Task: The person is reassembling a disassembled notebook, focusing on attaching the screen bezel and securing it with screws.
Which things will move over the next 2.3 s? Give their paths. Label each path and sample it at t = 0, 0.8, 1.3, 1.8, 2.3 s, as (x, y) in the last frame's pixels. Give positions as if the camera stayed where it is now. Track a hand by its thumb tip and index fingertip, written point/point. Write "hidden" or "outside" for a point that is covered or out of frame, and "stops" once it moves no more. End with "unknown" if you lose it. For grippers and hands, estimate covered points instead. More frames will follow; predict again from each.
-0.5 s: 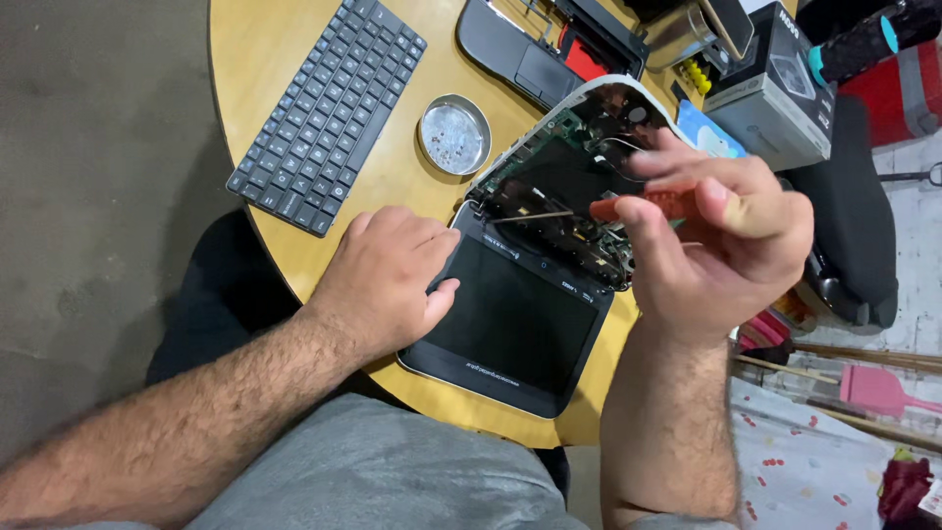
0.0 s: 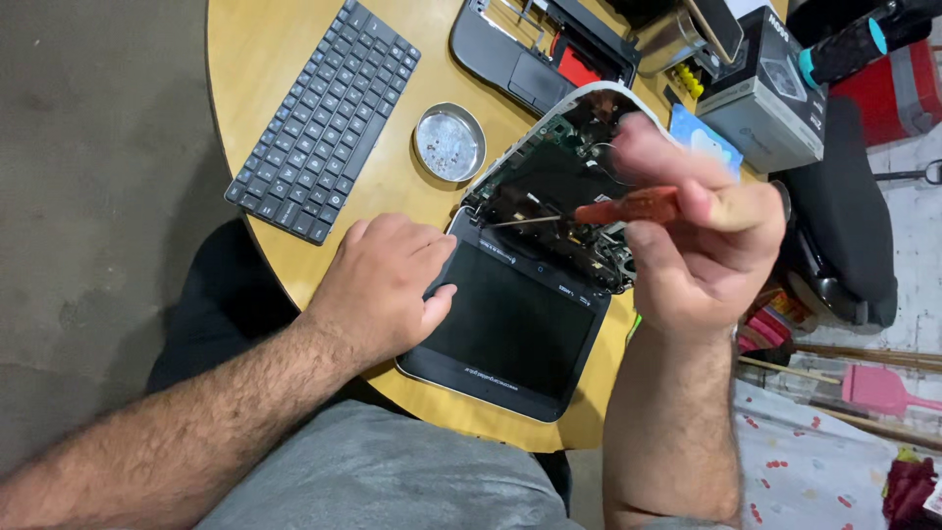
right hand: (643, 228)/(686, 204) (623, 211)/(693, 187) (624, 203)/(701, 177) (623, 214)/(684, 195) (593, 208)/(674, 188)

